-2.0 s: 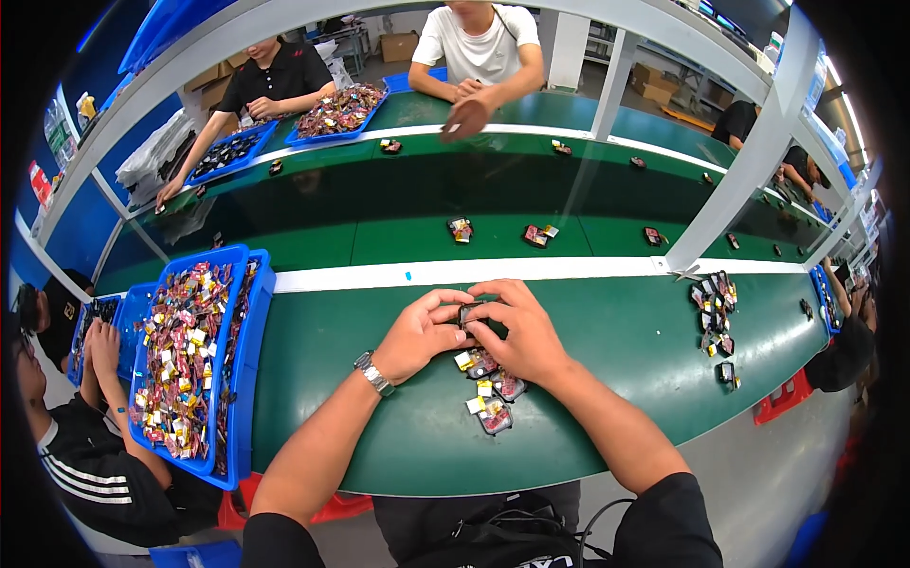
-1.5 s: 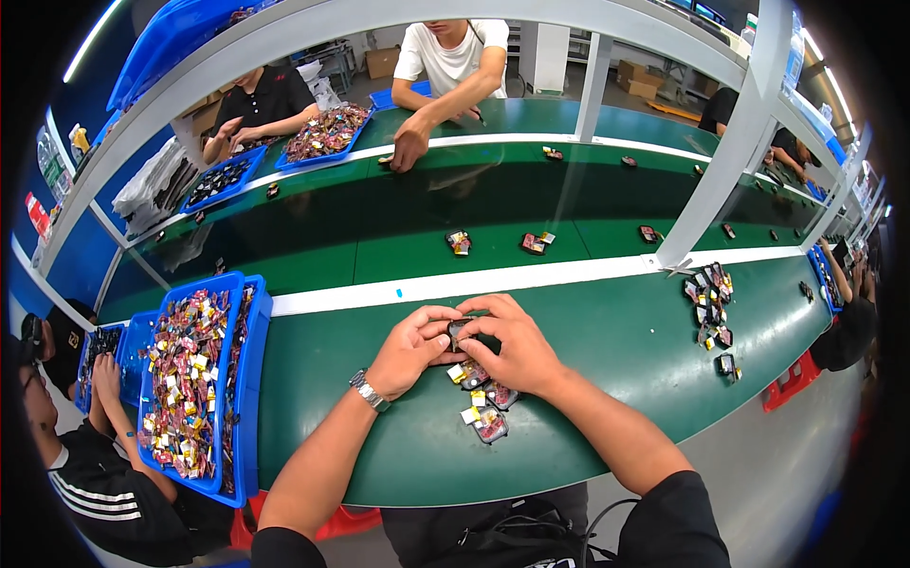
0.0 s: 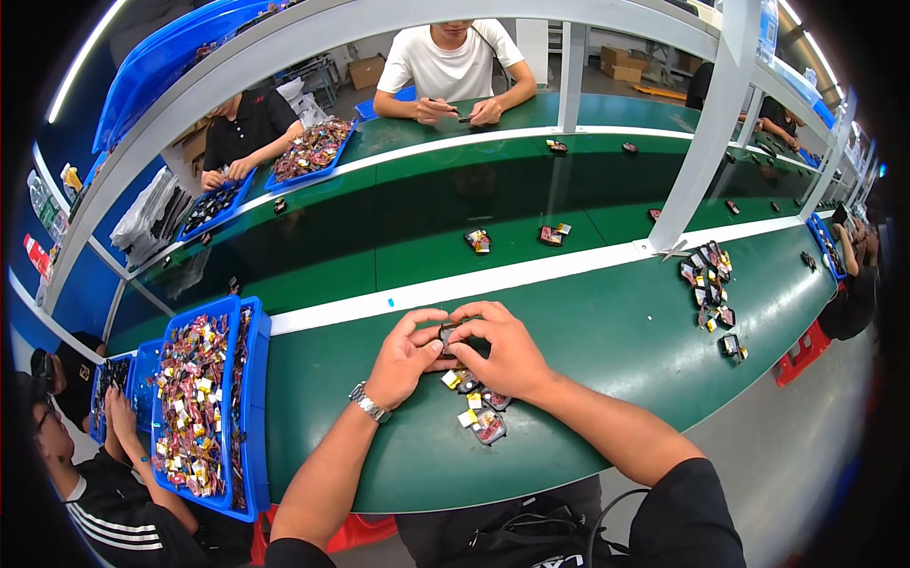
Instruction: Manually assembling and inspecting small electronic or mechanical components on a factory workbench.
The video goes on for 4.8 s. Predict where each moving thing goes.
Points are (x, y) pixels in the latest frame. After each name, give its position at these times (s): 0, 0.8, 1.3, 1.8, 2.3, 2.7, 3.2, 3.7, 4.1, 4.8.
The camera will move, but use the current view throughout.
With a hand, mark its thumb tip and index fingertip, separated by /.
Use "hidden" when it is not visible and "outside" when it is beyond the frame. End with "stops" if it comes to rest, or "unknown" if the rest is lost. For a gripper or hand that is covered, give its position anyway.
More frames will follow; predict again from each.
black casing with red circuit board: (449, 338) (457, 339) (457, 339) (448, 339) (451, 335) (428, 329) (413, 337) (421, 337) (426, 337) (461, 266)
left hand: (440, 342)/(444, 324) (436, 340)/(441, 323) (436, 340)/(442, 324) (432, 340)/(437, 325) (435, 343)/(443, 324) (434, 337)/(443, 320) (438, 335)/(445, 317) (439, 335)/(445, 318) (438, 333)/(444, 316) (427, 326)/(424, 293)
right hand: (457, 349)/(455, 342) (453, 352)/(453, 344) (452, 354)/(448, 343) (450, 356)/(441, 343) (455, 353)/(446, 341) (455, 350)/(443, 337) (457, 343)/(454, 331) (456, 338)/(455, 329) (459, 338)/(453, 328) (463, 276)/(463, 257)

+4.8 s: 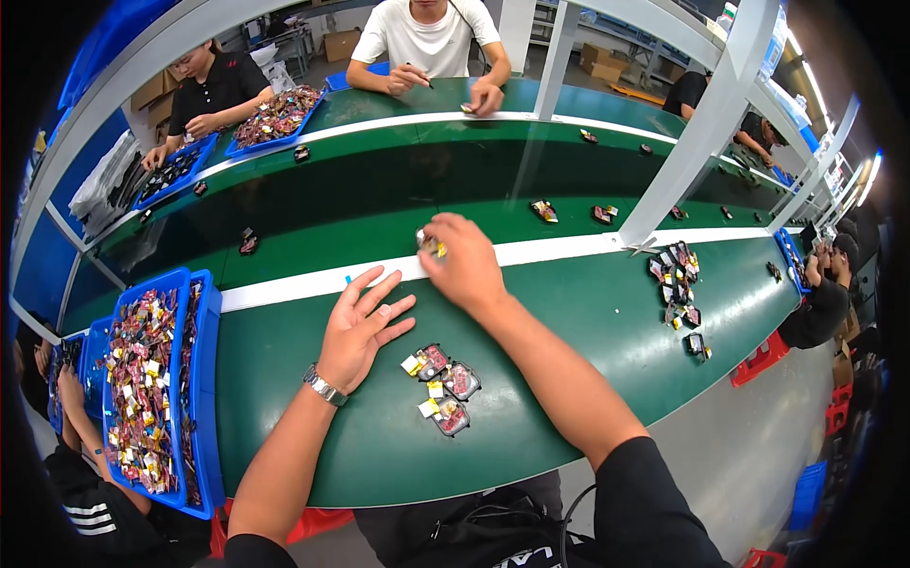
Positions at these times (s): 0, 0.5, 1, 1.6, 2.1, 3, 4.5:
black casing with red circuit board: (431, 244) (564, 222) stops
black casing with red circuit board: (543, 210) (549, 212) (471, 254) (399, 320) (403, 324) (405, 331) (411, 323)
left hand: (385, 308)/(382, 272) (394, 315)/(404, 301) (389, 301)/(411, 298) (394, 311)/(408, 290) (401, 323)/(410, 302) (405, 332)/(412, 311) (394, 322)/(404, 307)
right hand: (424, 257)/(426, 236) (542, 216)/(571, 193) (480, 271)/(489, 223) (428, 331)/(426, 312) (426, 332)/(419, 322) (423, 343)/(417, 334) (413, 338)/(410, 325)

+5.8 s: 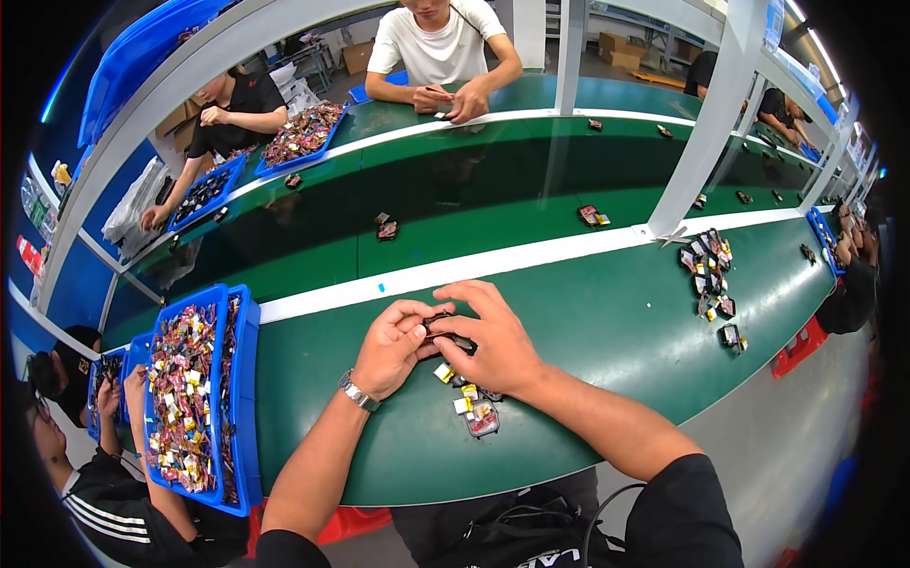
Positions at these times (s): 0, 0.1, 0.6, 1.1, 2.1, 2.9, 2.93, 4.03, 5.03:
black casing with red circuit board: (439, 327) (439, 326) (453, 315) (462, 315) (510, 223) (556, 205) stops
black casing with red circuit board: (387, 229) (387, 229) (387, 229) (387, 229) (387, 229) (419, 223) (413, 227) (411, 331) (427, 323)
left hand: (424, 327)/(431, 310) (425, 327)/(434, 307) (428, 315)/(439, 298) (432, 317)/(443, 299) (421, 309)/(421, 274) (421, 303)/(434, 299) (415, 300)/(429, 297) (432, 331)/(444, 303) (423, 324)/(436, 306)
right hand: (445, 340)/(438, 328) (446, 340)/(439, 329) (449, 323)/(444, 312) (452, 323)/(443, 314) (479, 234)/(482, 219) (445, 222)/(464, 198) (444, 226)/(461, 199) (452, 336)/(450, 330) (443, 333)/(436, 324)

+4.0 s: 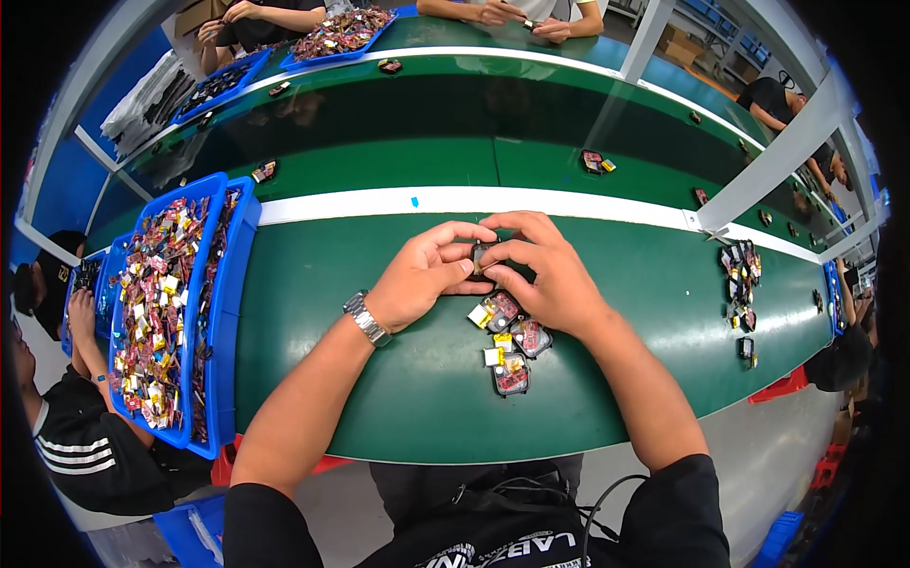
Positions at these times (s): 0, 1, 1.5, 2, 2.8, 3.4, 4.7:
black casing with red circuit board: (481, 257) (487, 253) (486, 249) (481, 249) (476, 250) (475, 249) (526, 162)
left hand: (472, 262)/(489, 234) (463, 252)/(479, 235) (465, 251)/(479, 231) (462, 250)/(473, 235) (466, 246)/(481, 225) (470, 245)/(481, 229) (433, 207)/(439, 205)
right hand: (495, 273)/(494, 266) (484, 267)/(480, 255) (486, 266)/(478, 249) (480, 269)/(472, 256) (492, 254)/(488, 240) (493, 258)/(488, 242) (528, 149)/(535, 146)

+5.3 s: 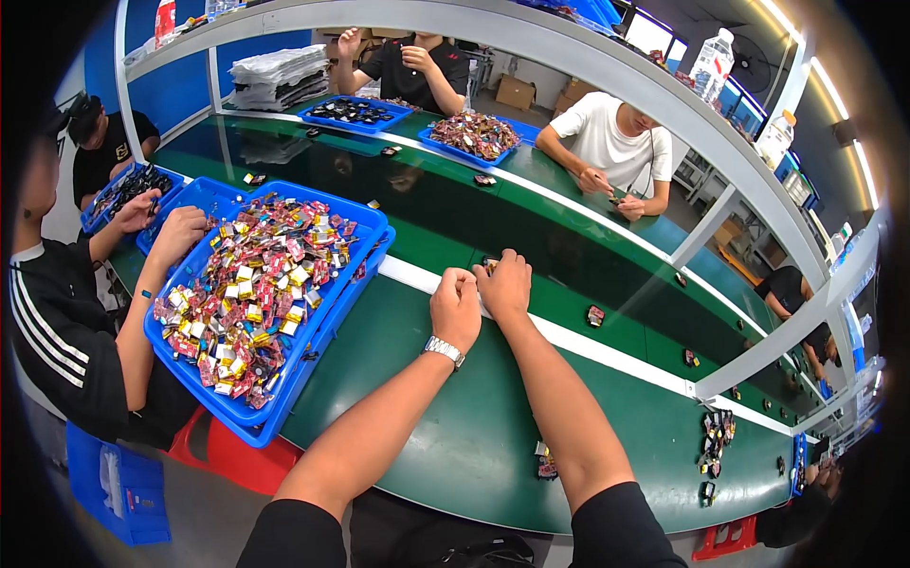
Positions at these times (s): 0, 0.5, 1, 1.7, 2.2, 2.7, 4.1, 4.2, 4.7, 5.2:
black casing with red circuit board: (491, 266) (581, 382) (610, 383) (584, 383) (575, 386) (568, 383) (545, 370) (543, 370) (534, 373) (523, 375)
left hand: (467, 278)/(468, 281) (536, 349)/(542, 362) (529, 374)/(544, 355) (534, 391)/(549, 366) (533, 383)/(544, 372) (536, 373)/(543, 366) (537, 365)/(542, 355) stops
right hand: (476, 275)/(506, 256) (551, 391)/(558, 360) (555, 395)/(562, 384) (548, 391)/(548, 385) (547, 396)/(548, 388) (542, 391)/(541, 380) (552, 377)/(555, 367) stops

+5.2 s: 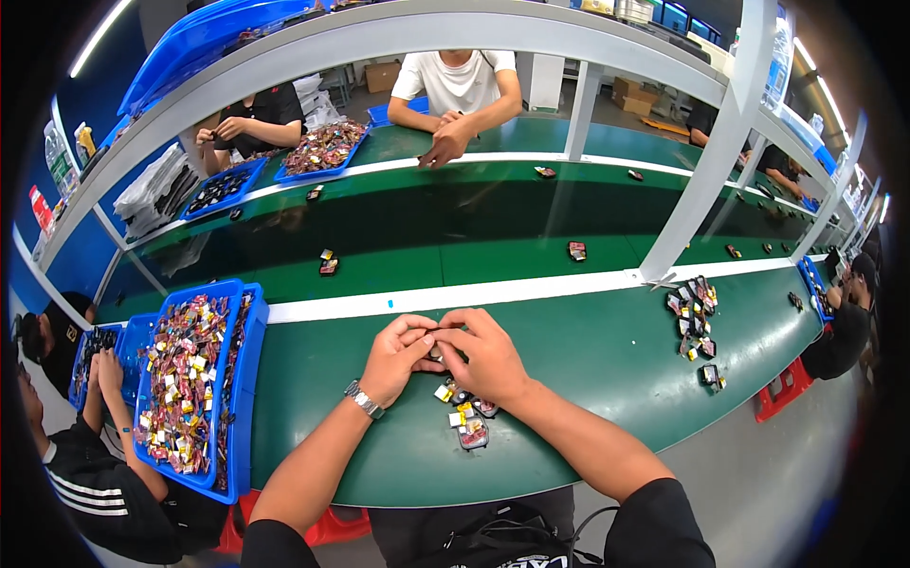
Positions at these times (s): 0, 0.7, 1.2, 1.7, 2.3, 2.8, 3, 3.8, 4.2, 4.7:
black casing with red circuit board: (437, 348) (501, 262) (538, 247) stops
black casing with red circuit board: (328, 263) (328, 263) (328, 263) (344, 269) (419, 346) (430, 340) (428, 341) (432, 342) (439, 342) (441, 341)
left hand: (431, 338)/(436, 328) (398, 305)/(403, 298) (386, 293)/(389, 294) (362, 286)/(370, 291) (433, 337)/(446, 318) (435, 342)/(443, 321) (432, 343)/(442, 322) (441, 359)/(445, 326) (439, 354)/(446, 326) (433, 344)/(442, 327)
right hand: (445, 343)/(442, 335) (497, 257)/(499, 251) (411, 253)/(425, 232) (384, 271)/(388, 243) (457, 345)/(448, 320) (450, 344)/(449, 335) (452, 346)/(452, 342) (450, 354)/(451, 348) (451, 350)/(452, 346) (447, 353)/(444, 344)

